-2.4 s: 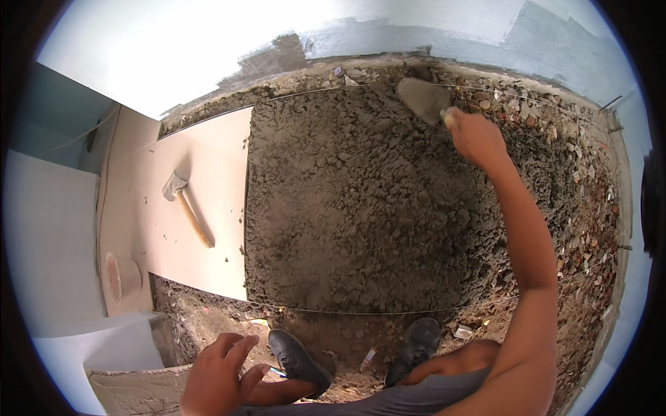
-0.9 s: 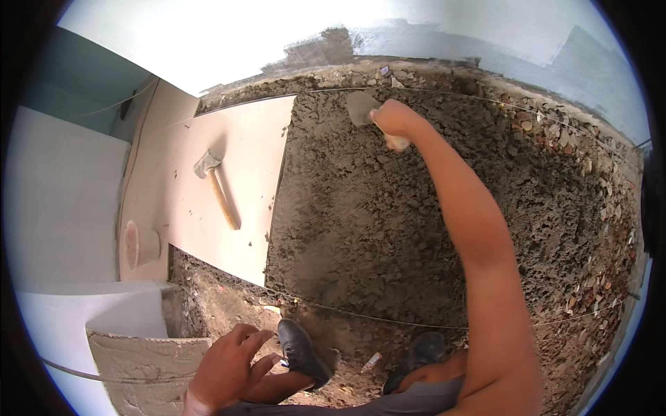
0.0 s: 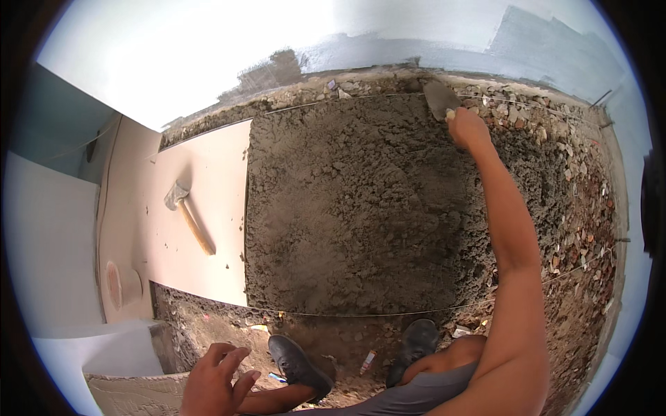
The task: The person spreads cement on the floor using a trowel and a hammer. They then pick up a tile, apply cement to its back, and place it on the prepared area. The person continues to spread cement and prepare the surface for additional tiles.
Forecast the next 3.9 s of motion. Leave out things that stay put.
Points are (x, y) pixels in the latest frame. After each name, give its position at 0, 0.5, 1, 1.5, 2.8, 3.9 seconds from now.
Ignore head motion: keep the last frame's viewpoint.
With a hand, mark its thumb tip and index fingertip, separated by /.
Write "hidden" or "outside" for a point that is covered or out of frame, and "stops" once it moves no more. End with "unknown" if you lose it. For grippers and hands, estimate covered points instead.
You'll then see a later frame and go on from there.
trowel with wooden handle: (441, 101) (429, 147) (394, 233) (478, 146) (381, 230) (399, 156)
left hand: (256, 376)/(246, 351) (270, 374)/(258, 348) (283, 374)/(274, 349) (277, 386)/(265, 362) (300, 363)/(293, 341) (294, 371)/(286, 349)
right hand: (451, 121)/(460, 122) (448, 182)/(461, 178) (413, 253)/(420, 257) (475, 170)/(477, 181) (406, 258)/(414, 261) (429, 180)/(438, 171)

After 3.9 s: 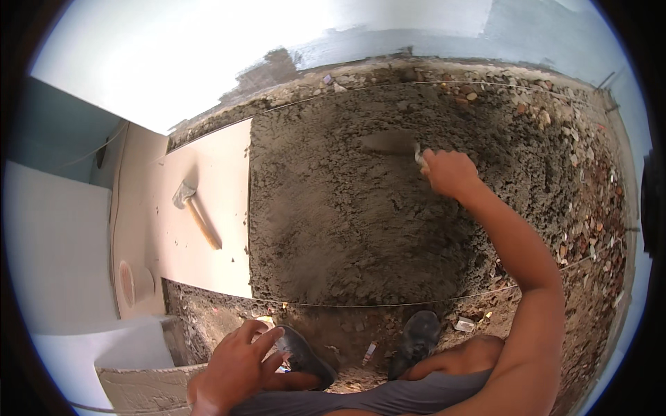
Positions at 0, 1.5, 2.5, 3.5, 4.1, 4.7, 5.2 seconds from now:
trowel with wooden handle: (395, 146) (469, 101) (341, 96) (542, 102) (447, 173) (409, 224) (405, 238)
left hand: (286, 356)/(280, 335) (281, 352)/(278, 331) (278, 345)/(274, 327) (279, 320)/(273, 299) (227, 343)/(228, 333) (264, 369)/(264, 344) (264, 358)/(264, 339)
right hand: (427, 168)/(436, 159) (476, 126)/(482, 135) (365, 127)/(365, 111) (541, 156)/(546, 157) (480, 197)/(493, 195) (441, 253)/(444, 250) (435, 259)/(444, 252)

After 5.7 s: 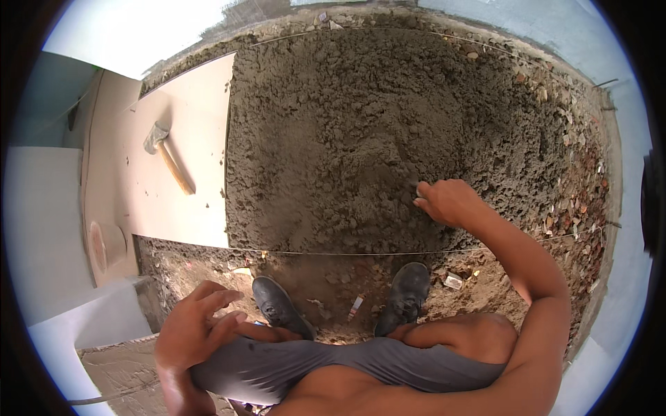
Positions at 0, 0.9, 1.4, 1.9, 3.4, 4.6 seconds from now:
trowel with wooden handle: (393, 179) (424, 148) (441, 127) (454, 78) (331, 120) (454, 164)
left hand: (244, 321)/(240, 299) (241, 320)/(237, 300) (240, 321)/(236, 303) (244, 318)/(238, 299) (258, 350)/(255, 323) (283, 338)/(279, 312)
right hand: (423, 194)/(434, 187) (451, 171)/(462, 168) (472, 147)/(483, 148) (473, 114)/(483, 113) (354, 129)/(368, 120) (478, 175)/(489, 173)

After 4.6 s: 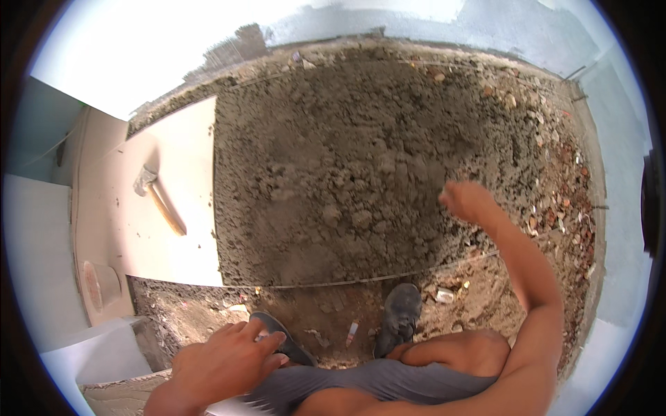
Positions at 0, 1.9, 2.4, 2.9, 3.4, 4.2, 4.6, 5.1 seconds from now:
trowel with wooden handle: (427, 185) hidden (312, 199) (326, 139) (267, 111) (313, 144) (319, 90) (341, 81)
long straightedge bar: outside outside (99, 396) (60, 256) (52, 288) (160, 142) (196, 131) (210, 116)
left hand: (283, 364)/(277, 341) outside (87, 386)/(88, 389) (97, 327)/(99, 316) unknown
right hand: (450, 191)/(461, 188) (431, 123)/(436, 112) (361, 234)/(375, 221) (366, 210)/(389, 199) (320, 221)/(335, 211) (359, 145)/(354, 139) (350, 105)/(349, 96) (372, 98)/(373, 86)

